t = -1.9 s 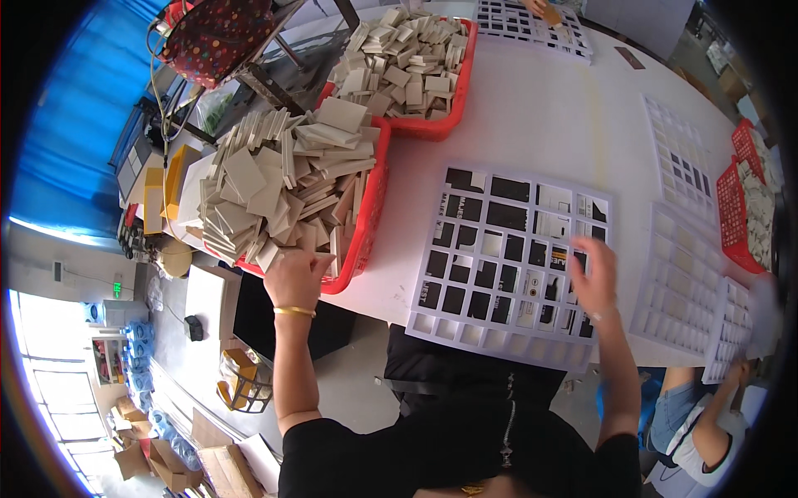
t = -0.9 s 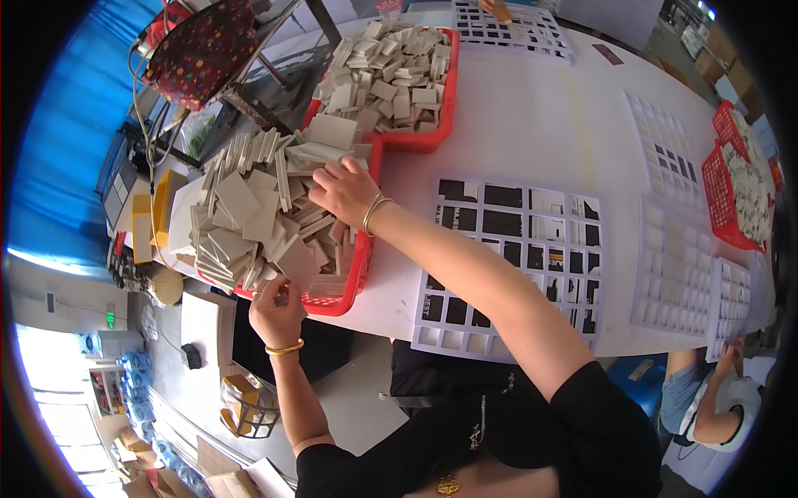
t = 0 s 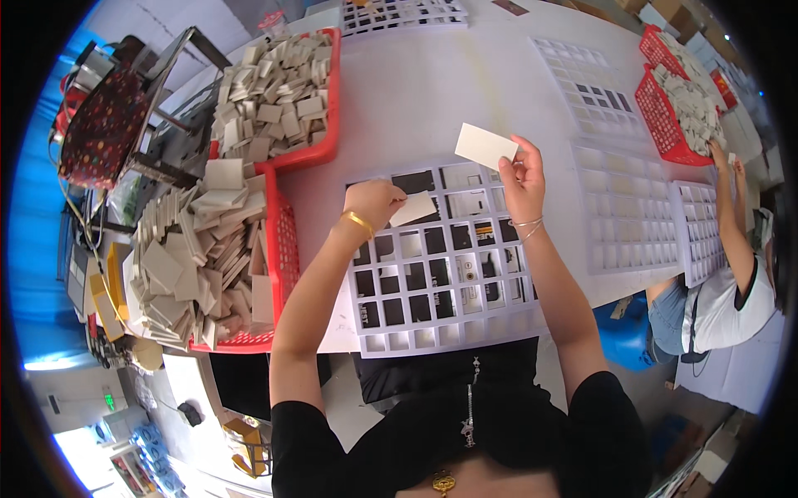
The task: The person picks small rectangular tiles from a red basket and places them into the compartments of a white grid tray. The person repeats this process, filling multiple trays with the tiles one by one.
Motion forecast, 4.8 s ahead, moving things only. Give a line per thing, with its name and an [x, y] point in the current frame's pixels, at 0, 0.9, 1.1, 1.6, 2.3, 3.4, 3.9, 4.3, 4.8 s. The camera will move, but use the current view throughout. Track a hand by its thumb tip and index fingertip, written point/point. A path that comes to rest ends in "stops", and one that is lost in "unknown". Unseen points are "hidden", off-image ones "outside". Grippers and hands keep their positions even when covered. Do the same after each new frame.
large beige rectangular tile: [485, 147] [434, 164] [420, 173] [414, 186] [410, 188] hidden [413, 184] stops
small beige tile: hidden hidden hidden hidden hidden hidden [374, 221] [395, 243] [410, 246]
small beige tile: hidden hidden hidden hidden hidden [408, 204] [466, 211] [449, 231] [438, 238]
left hand: [400, 201]/[399, 201] [391, 219]/[390, 218] [399, 227]/[400, 225] [406, 239]/[410, 234] [335, 126]/[334, 123] [401, 214]/[404, 212] [373, 237]/[372, 236] [382, 247]/[383, 232] [409, 236]/[406, 232]
right hand: [501, 159]/[512, 137] [452, 169]/[456, 151] [436, 173]/[439, 157] [430, 181]/[430, 169] [422, 198]/[422, 199] [424, 208]/[418, 190] [470, 211]/[473, 198] [452, 229]/[454, 218] [442, 232]/[441, 225]

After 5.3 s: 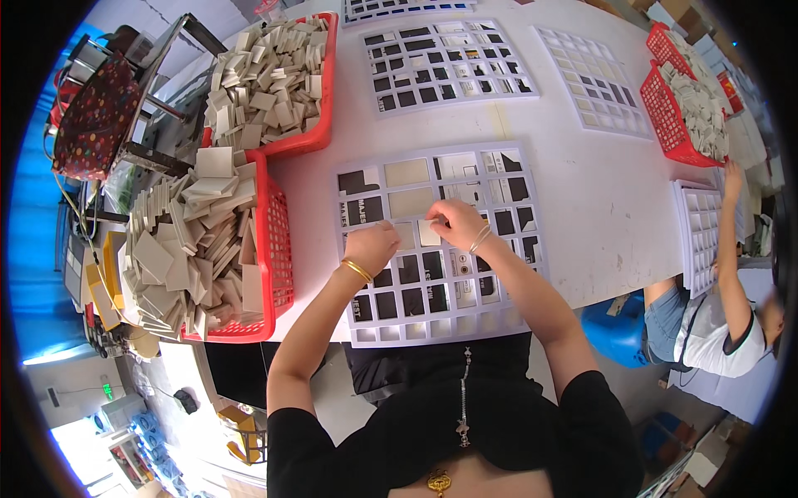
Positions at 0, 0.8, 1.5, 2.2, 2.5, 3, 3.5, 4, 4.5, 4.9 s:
white grid tray with black patches: [439, 240] [439, 240] [439, 240] [439, 240] [439, 240] [440, 240] [557, 215] [635, 249] [640, 270] [640, 270]
small beige tile: hidden [403, 243] [405, 271] [408, 270] [407, 267] [407, 267] [407, 267] hidden hidden hidden
small beige tile: hidden [415, 240] [440, 258] [433, 266] [432, 264] [430, 262] [430, 262] hidden hidden hidden
left hand: [396, 243]/[393, 242] [391, 229]/[394, 225] [400, 262]/[400, 257] [394, 281]/[406, 272] [376, 268]/[379, 245] [355, 282]/[337, 264] [489, 270]/[469, 238] [449, 278]/[443, 248] [256, 257]/[245, 264] [233, 284]/[227, 287]
right hand: [435, 226]/[433, 218] [417, 245]/[421, 230] [447, 253]/[444, 242] [439, 273]/[440, 271] [442, 277]/[437, 266] [527, 259]/[544, 245] [642, 257]/[643, 253] [638, 233]/[656, 225] [511, 187]/[515, 165] [442, 254]/[440, 223]

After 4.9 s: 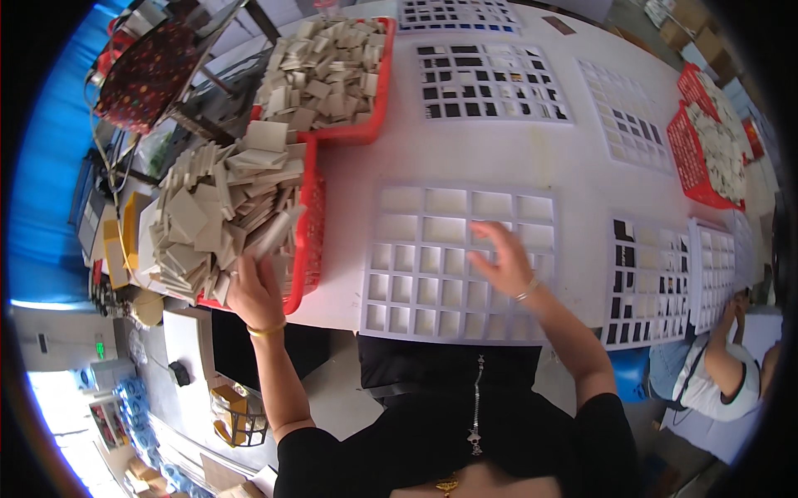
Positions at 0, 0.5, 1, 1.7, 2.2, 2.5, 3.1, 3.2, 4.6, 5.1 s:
large beige rectangular tile: [266, 242] [421, 251] [452, 228] stops
large beige rectangular tile: [281, 228] [507, 212] [526, 204] [449, 198] [445, 200] [446, 201] [454, 200] stops
small beige tile: hidden hidden hidden hidden hidden hidden hidden hidden [438, 240] [432, 260]
small beige tile: hidden hidden hidden hidden hidden hidden hidden hidden [458, 222] [469, 244]
left hand: [266, 254]/[259, 256] [430, 233]/[418, 223] [461, 214]/[460, 209] [416, 250]/[428, 242] [421, 255]/[434, 248] [419, 206]/[430, 198] [353, 109]/[328, 96] [342, 105]/[323, 96] [430, 242]/[431, 239] [431, 255]/[429, 250]
right hand: [471, 255]/[473, 226] [510, 218]/[523, 195] [532, 216]/[538, 201] [462, 196]/[465, 190] [453, 206]/[454, 204] [455, 221]/[455, 214] [451, 229]/[451, 215] [452, 229]/[452, 216] [458, 227]/[461, 225] [474, 247]/[478, 230]

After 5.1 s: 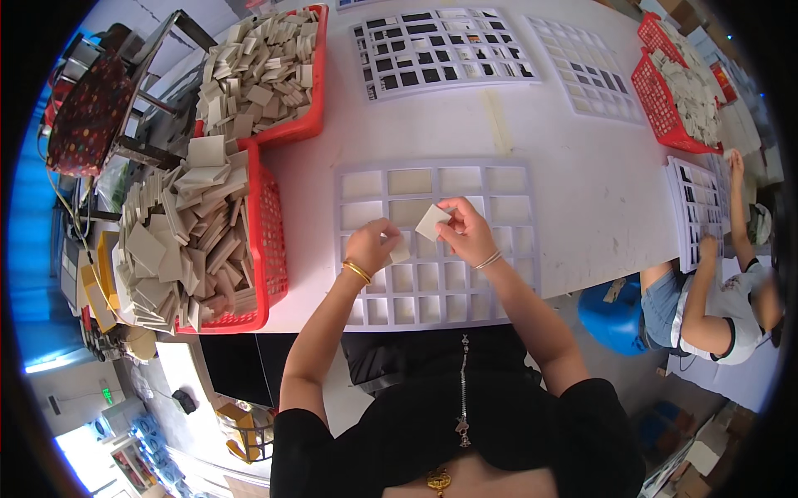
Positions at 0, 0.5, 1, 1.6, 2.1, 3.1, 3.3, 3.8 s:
small beige tile: [433, 223] [427, 241] [426, 243] hidden hidden [430, 242] stops
small beige tile: hidden hidden hidden [396, 249] [395, 255] [402, 276] [408, 276] [408, 276]
small beige tile: hidden hidden hidden [402, 255] [422, 255] [428, 277] [427, 277] [440, 274]
left hand: [397, 240]/[394, 234] [392, 244]/[396, 236] [390, 248]/[393, 235] [385, 228]/[388, 228] [384, 255]/[380, 249] [389, 289]/[401, 283] [377, 280]/[386, 266] [362, 283]/[348, 265]
right hand: [440, 225]/[441, 206] [435, 235]/[434, 229] [432, 237]/[432, 234] [403, 268]/[403, 251] [429, 260]/[429, 243] [433, 282]/[436, 282] [432, 284]/[430, 277] [536, 253]/[554, 242]

